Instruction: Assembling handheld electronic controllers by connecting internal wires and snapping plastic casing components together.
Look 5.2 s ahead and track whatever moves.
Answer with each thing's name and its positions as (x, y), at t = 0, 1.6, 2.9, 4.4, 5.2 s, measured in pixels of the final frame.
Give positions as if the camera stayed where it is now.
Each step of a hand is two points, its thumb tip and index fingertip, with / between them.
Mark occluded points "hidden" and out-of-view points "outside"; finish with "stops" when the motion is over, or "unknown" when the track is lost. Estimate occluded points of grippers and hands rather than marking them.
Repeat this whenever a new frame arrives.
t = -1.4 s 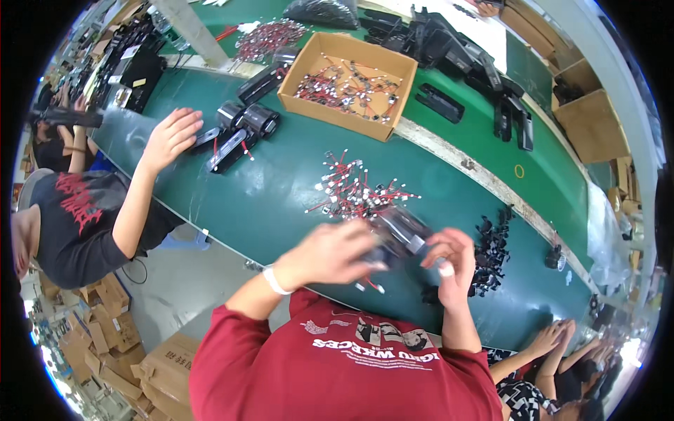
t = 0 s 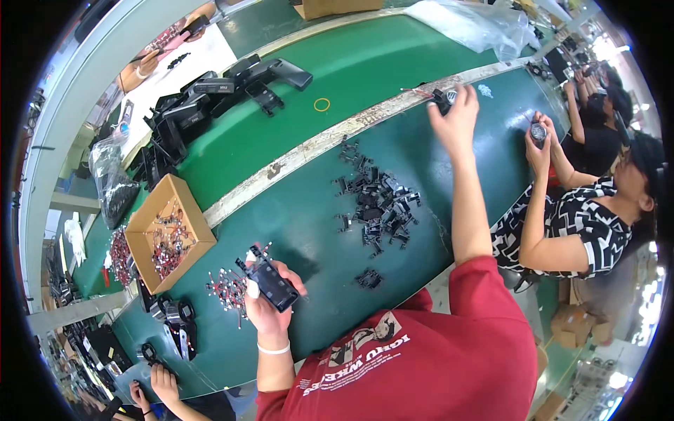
black plastic handle casing: (271, 282) (322, 291) (309, 292) (311, 292) (315, 290)
round black motor head: (443, 101) (298, 271) (256, 246) (265, 246) (271, 248)
left hand: (252, 284)/(264, 247) (336, 292)/(322, 280) (303, 276)/(299, 264) (282, 279)/(304, 261) (305, 283)/(299, 262)
right hand: (432, 109)/(455, 90) (309, 225)/(310, 239) (313, 278)/(302, 272) (316, 276)/(303, 270) (324, 282)/(310, 275)

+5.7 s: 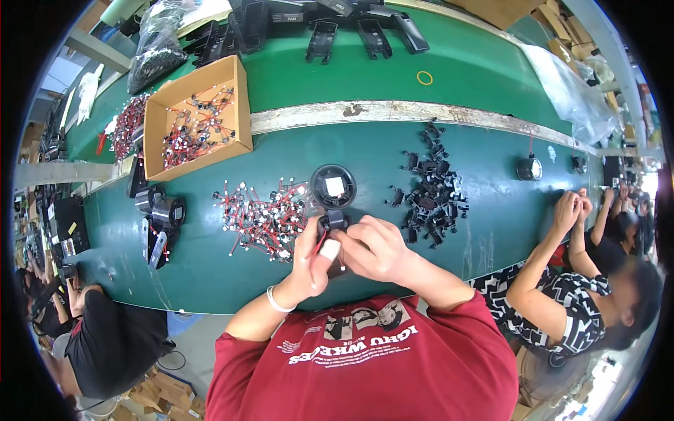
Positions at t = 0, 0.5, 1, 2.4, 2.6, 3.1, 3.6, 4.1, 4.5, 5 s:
black plastic handle casing: (336, 258) (337, 249) (332, 253) (336, 241) (334, 239) (347, 247) (366, 238) (373, 252) (369, 243) (263, 260)
round black motor head: (333, 186) (342, 190) (340, 182) (342, 193) (338, 200) (352, 212) (380, 204) (393, 225) (399, 223) (264, 218)
small black plastic clip: (396, 197) (398, 195) (379, 196) (344, 226) hidden hidden hidden hidden hidden hidden
left hand: (331, 242)/(334, 218) (337, 235)/(343, 225) (329, 227)/(346, 219) (347, 237)/(337, 221) (346, 242)/(335, 219) (361, 256)/(349, 230) (374, 250)/(369, 225) (380, 257)/(370, 240) (379, 255)/(368, 238) (286, 249)/(272, 229)
right hand: (343, 246)/(338, 232) (394, 201)/(410, 204) (384, 200)/(386, 191) (359, 236)/(362, 218) (351, 241)/(361, 220) (353, 251)/(375, 235) (412, 219)/(391, 181) (415, 232)/(395, 189) (422, 246)/(402, 206) (384, 229)/(363, 188)

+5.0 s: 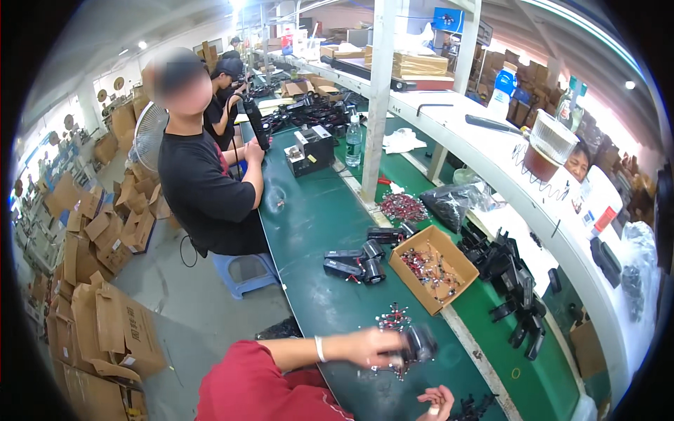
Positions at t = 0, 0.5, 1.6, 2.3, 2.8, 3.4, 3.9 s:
black plastic handle casing: (394, 353) (318, 214) stops
round black motor head: (419, 343) (327, 201) (345, 209) stops
left hand: (395, 363)/(405, 350) (327, 219)/(317, 213) (319, 240)/(308, 219) unknown
right hand: (434, 408)/(443, 386) (432, 394)/(430, 390) (433, 389)/(434, 389) (428, 387)/(429, 387) (431, 393)/(432, 394) (428, 392)/(430, 393) (424, 393)/(426, 394)

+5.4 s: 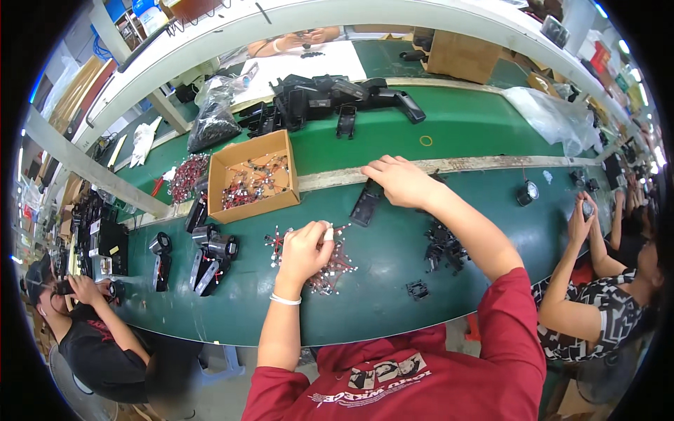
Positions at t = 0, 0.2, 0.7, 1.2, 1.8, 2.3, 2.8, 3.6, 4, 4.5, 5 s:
black plastic handle casing: (366, 203) (367, 204) (379, 224) (361, 237) (371, 259) (374, 276) (277, 235) (315, 240) (335, 245) (350, 255) (354, 253)
round black motor head: (528, 193) (528, 193) (528, 193) (503, 177) (402, 241) (392, 238) (255, 193) (292, 191) (316, 194) (335, 201) (334, 201)
red wire with connector: hidden hidden hidden hidden hidden hidden hidden (348, 245) (364, 235) (367, 247) (380, 241)
left hand: (328, 233)/(328, 229) (346, 238)/(346, 217) (371, 242)/(368, 217) (355, 240)/(359, 222) (389, 273)/(375, 246) (386, 267)/(386, 258) (246, 214)/(272, 209) (290, 214)/(314, 215) (317, 219)/(337, 223) (335, 228)/(356, 231) (348, 238)/(354, 228)
right hand: (387, 186)/(366, 169) (406, 205)/(401, 188) (484, 185)/(490, 181) (494, 189)/(500, 172) (398, 251)/(391, 232) (398, 223)/(387, 213) (353, 275)/(352, 266) (354, 239)/(352, 241) (384, 227)/(377, 223) (376, 251)/(373, 240) (386, 253)/(384, 247)

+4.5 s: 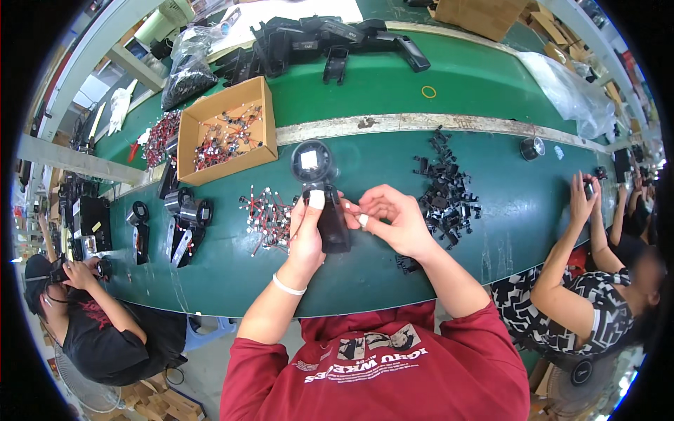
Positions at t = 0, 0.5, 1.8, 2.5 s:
black plastic handle casing: (332, 223) (338, 220) (346, 226) (343, 224)
round black motor head: (313, 162) (314, 160) (349, 175) (336, 164)
red wire with connector: (354, 213) (369, 206) hidden hidden
left hand: (315, 191)/(341, 194) (331, 202)/(340, 189) (347, 215)/(353, 207) (342, 205)/(346, 197)
right hand: (363, 218)/(361, 204) (375, 221)/(373, 214) (359, 234)/(355, 220) (422, 160)/(427, 161)

